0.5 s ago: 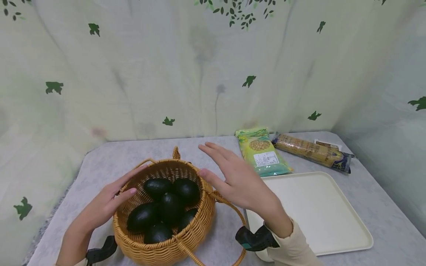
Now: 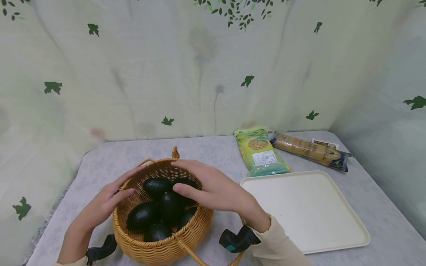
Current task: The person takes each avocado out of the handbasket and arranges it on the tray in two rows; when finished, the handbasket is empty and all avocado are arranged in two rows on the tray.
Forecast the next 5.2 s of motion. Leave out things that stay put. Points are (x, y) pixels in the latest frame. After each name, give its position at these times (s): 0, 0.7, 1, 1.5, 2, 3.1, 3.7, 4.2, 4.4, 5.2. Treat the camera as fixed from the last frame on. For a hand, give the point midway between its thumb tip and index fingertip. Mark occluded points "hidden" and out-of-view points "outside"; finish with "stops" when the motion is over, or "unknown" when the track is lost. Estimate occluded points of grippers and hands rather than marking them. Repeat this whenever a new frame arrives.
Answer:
dark green avocado: (171, 207) (171, 207) (171, 207) (171, 207) (166, 205) (164, 212) (164, 211) (164, 213) stops
right hand: (166, 176) (142, 184) (142, 191) (147, 195) (153, 203) (152, 211) (149, 210) (153, 207) (157, 211) (164, 211)

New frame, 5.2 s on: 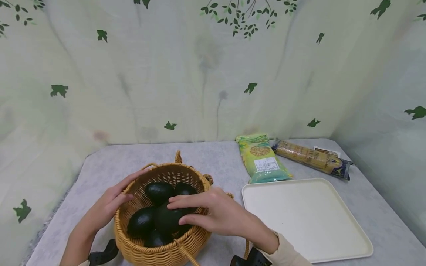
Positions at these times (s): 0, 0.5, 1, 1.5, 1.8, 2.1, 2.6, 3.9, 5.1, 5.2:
dark green avocado: (170, 218) (182, 212) (195, 202) (209, 194) (217, 190) (228, 187) (245, 183) (257, 189) (255, 198) (255, 198)
right hand: (167, 215) (182, 208) (200, 196) (213, 188) (220, 184) (231, 181) (247, 176) (252, 180) (244, 187) (244, 188)

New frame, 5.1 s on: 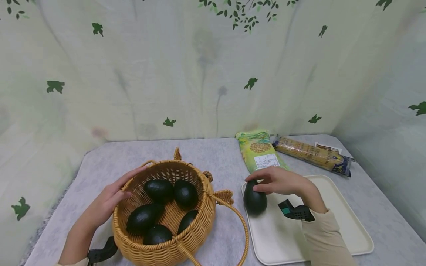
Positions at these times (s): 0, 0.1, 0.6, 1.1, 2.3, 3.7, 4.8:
right hand: (244, 185) (243, 186) (243, 188) (242, 181) (226, 168) (177, 175) (151, 184)

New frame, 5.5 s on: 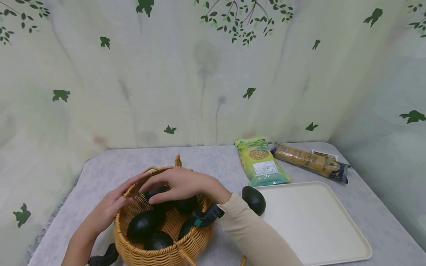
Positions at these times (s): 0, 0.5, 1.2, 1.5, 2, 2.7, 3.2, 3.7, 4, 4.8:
dark green avocado: (159, 196) (159, 196) (159, 199) (158, 199) (157, 200) (163, 205) (167, 208) (170, 215) (169, 217) (170, 218)
right hand: (140, 196) (141, 199) (142, 202) (142, 202) (143, 200) (149, 204) (153, 211) (157, 217) (156, 217) (152, 217)

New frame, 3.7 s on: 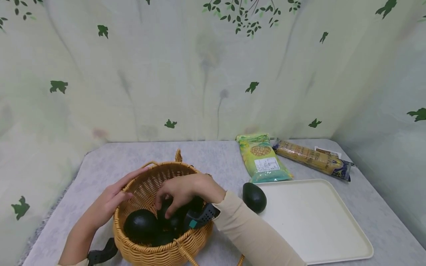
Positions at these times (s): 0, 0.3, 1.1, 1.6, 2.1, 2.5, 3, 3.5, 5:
dark green avocado: (169, 211) (169, 213) (169, 214) (168, 215) (167, 214) (168, 215) (164, 210) (162, 208) (181, 203)
right hand: (157, 213) (155, 213) (151, 213) (152, 218) (153, 218) (154, 221) (151, 215) (150, 211) (176, 205)

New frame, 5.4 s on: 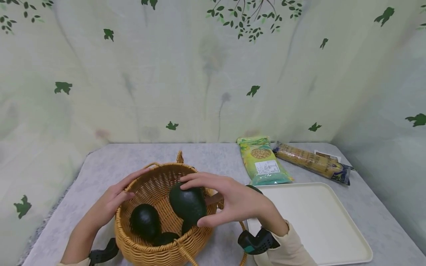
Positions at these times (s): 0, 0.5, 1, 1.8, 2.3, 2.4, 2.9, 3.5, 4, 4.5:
dark green avocado: (188, 202) (200, 199) (213, 193) (239, 185) (257, 186) (258, 186) (266, 183) (273, 184) (275, 185) (276, 189)
right hand: (183, 204) (198, 200) (209, 193) (234, 185) (249, 186) (250, 186) (258, 183) (265, 182) (265, 184) (266, 187)

